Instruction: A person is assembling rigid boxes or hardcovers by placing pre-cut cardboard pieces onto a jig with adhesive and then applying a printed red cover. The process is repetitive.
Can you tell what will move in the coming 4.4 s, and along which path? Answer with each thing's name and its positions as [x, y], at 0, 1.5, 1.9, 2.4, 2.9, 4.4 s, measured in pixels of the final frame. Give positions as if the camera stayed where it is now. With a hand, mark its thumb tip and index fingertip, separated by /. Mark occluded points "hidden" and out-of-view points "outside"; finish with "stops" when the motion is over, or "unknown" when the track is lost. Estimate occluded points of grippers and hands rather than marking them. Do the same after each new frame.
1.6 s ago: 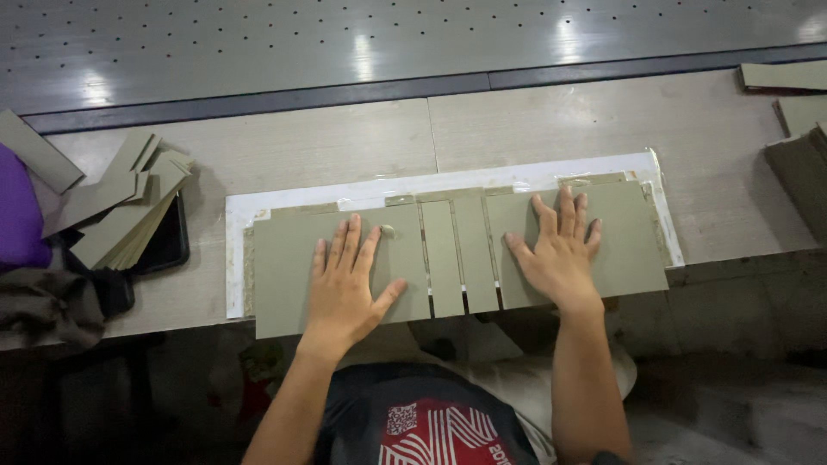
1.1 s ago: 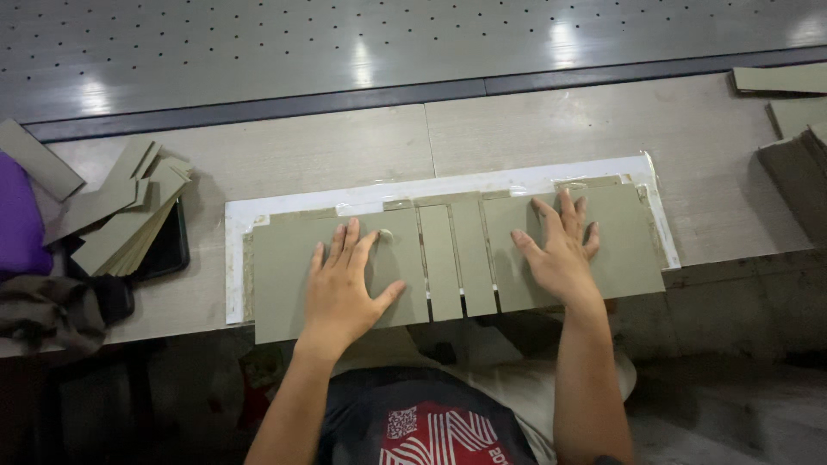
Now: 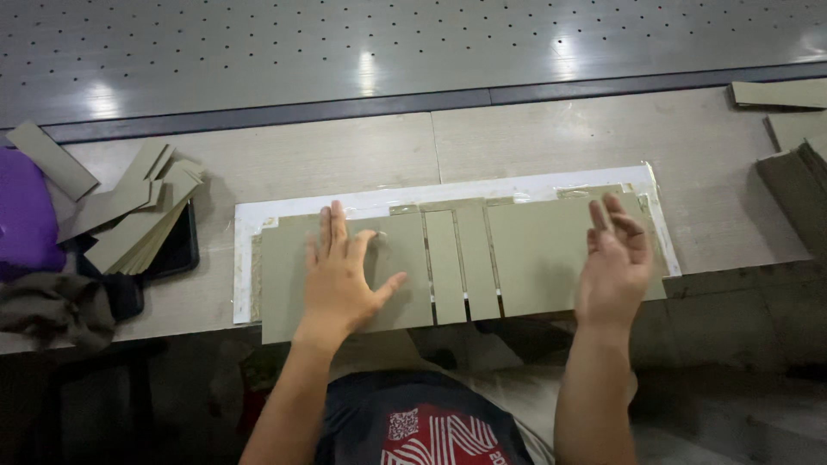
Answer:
right hand: [602, 240]/[609, 219] [539, 248]/[537, 242] [541, 238]/[545, 233] [542, 244]/[537, 229] [534, 235]/[535, 231] [539, 235]/[555, 161]

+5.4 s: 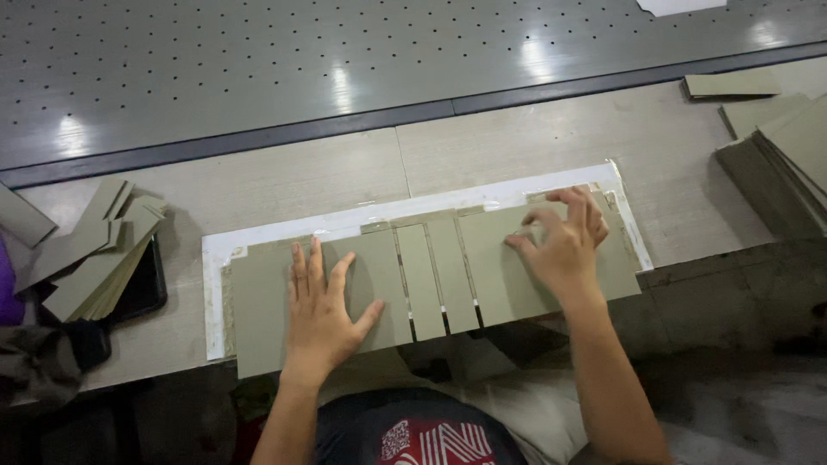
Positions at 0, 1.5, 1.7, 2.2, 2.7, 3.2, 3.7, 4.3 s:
red printed cover sheet with white back: [681, 5] [681, 5] [681, 5] [681, 5] [681, 5] outside outside outside
right hand: [508, 241]/[531, 223] [518, 232]/[546, 219] [525, 240]/[542, 227] [516, 238]/[517, 225] [524, 146]/[523, 128] [479, 43]/[486, 25] [466, 38]/[461, 20] outside

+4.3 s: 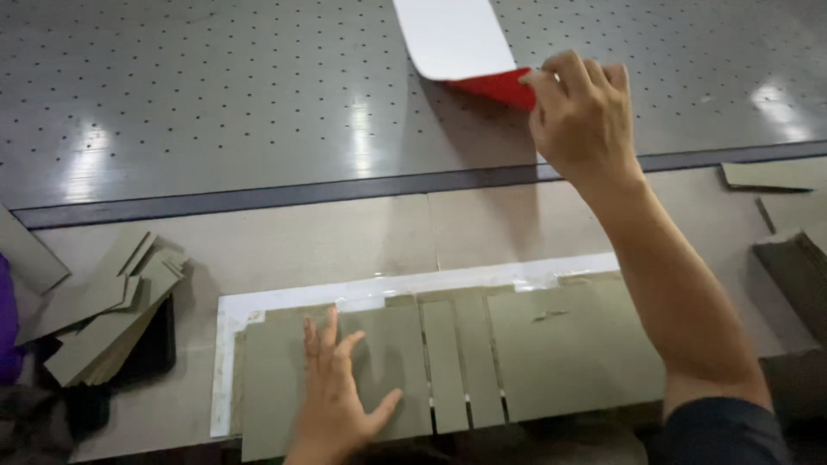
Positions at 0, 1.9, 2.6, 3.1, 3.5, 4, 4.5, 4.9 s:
red printed cover sheet with white back: [459, 39] [662, 455] [480, 378] [474, 373] [471, 370] [465, 371] [472, 370] [482, 365]
left hand: [398, 392]/[363, 335] [77, 309]/[86, 296] [214, 371]/[231, 343] [215, 371]/[235, 339] [221, 363]/[238, 333] [226, 369]/[244, 338] [237, 365]/[260, 335] [238, 362]/[263, 334]
right hand: [547, 86]/[531, 81] outside [672, 316]/[646, 291] [669, 320]/[647, 293] [665, 318]/[646, 291] [670, 319]/[648, 289] [683, 312]/[668, 293] [690, 307]/[673, 285]

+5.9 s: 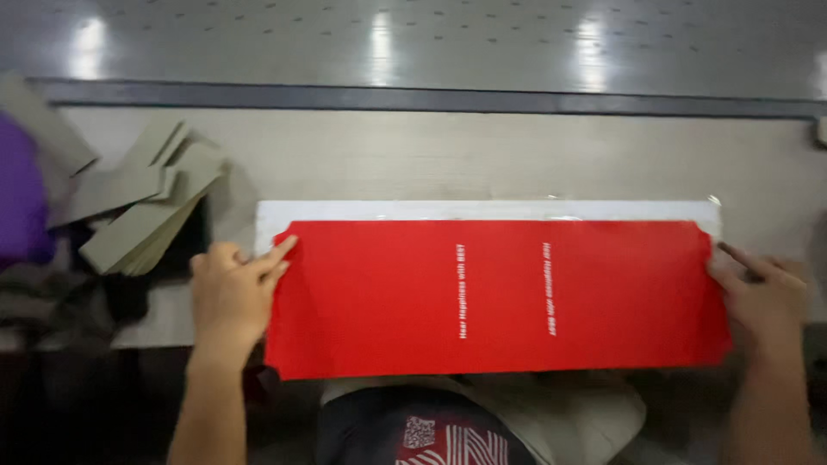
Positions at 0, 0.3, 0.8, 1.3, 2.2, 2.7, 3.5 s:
left hand: [284, 263]/[290, 243] [282, 269]/[281, 243] [484, 270]/[461, 217] [318, 243]/[277, 202] [314, 282]/[262, 242] [359, 297]/[325, 249] [282, 361]/[272, 354]
right hand: [711, 260]/[725, 251] [711, 261]/[725, 246] [460, 266]/[466, 223] [615, 222]/[643, 187] [676, 278]/[720, 254] [623, 281]/[659, 248] [635, 373]/[676, 324]

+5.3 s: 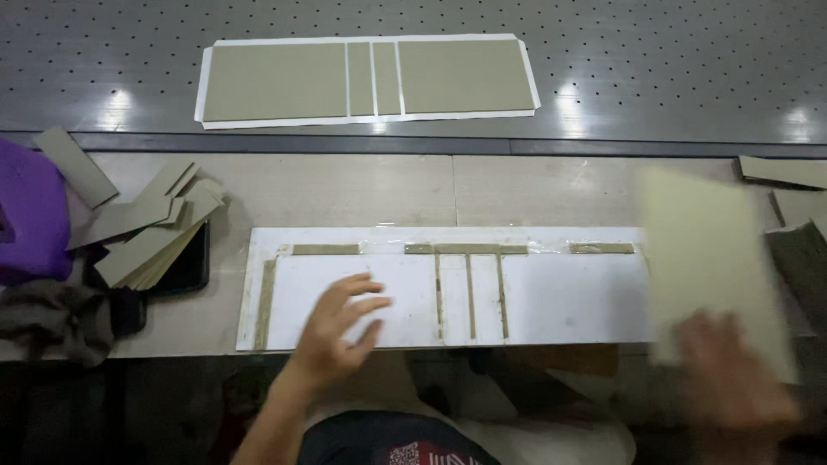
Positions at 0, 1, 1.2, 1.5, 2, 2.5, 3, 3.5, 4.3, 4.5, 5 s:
large grey cardboard panel: [715, 271] [586, 341] [598, 353] [608, 339] [595, 322] [594, 313] stops
large grey cardboard panel: hidden hidden hidden hidden hidden hidden hidden hidden hidden [475, 306] [360, 332]
left hand: [379, 319]/[386, 302] [502, 353]/[512, 352] [501, 334]/[507, 339] [446, 298]/[437, 247] [364, 305]/[356, 269] [365, 302]/[359, 271] [364, 301]/[359, 272] [355, 297]/[348, 263] [307, 317]/[308, 308] [365, 349]/[354, 333] [337, 376]/[355, 348]
right hand: [709, 345]/[695, 323] [621, 419]/[611, 372] [616, 411]/[600, 388] [589, 389]/[577, 377] [572, 373]/[562, 359] [576, 364]/[560, 347] [587, 367]/[558, 350] [575, 389]/[577, 333] unknown

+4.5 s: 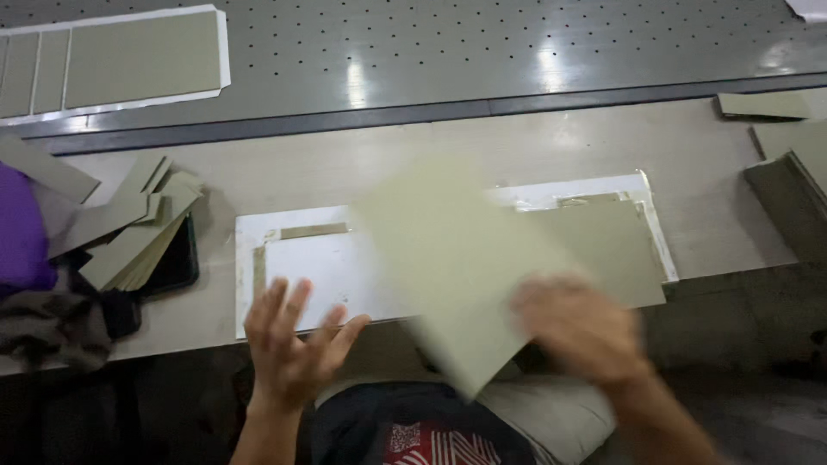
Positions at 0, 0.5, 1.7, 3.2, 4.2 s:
large grey cardboard panel: [463, 269] [350, 307] [348, 290] stops
left hand: [356, 320]/[341, 305] [334, 352]/[348, 323] [152, 263]/[124, 239] [450, 338]/[419, 282] [477, 268]/[478, 246]
right hand: [545, 332]/[532, 300] [400, 383]/[371, 353] [392, 362]/[377, 304] [489, 318]/[500, 282] [497, 278]/[493, 295]

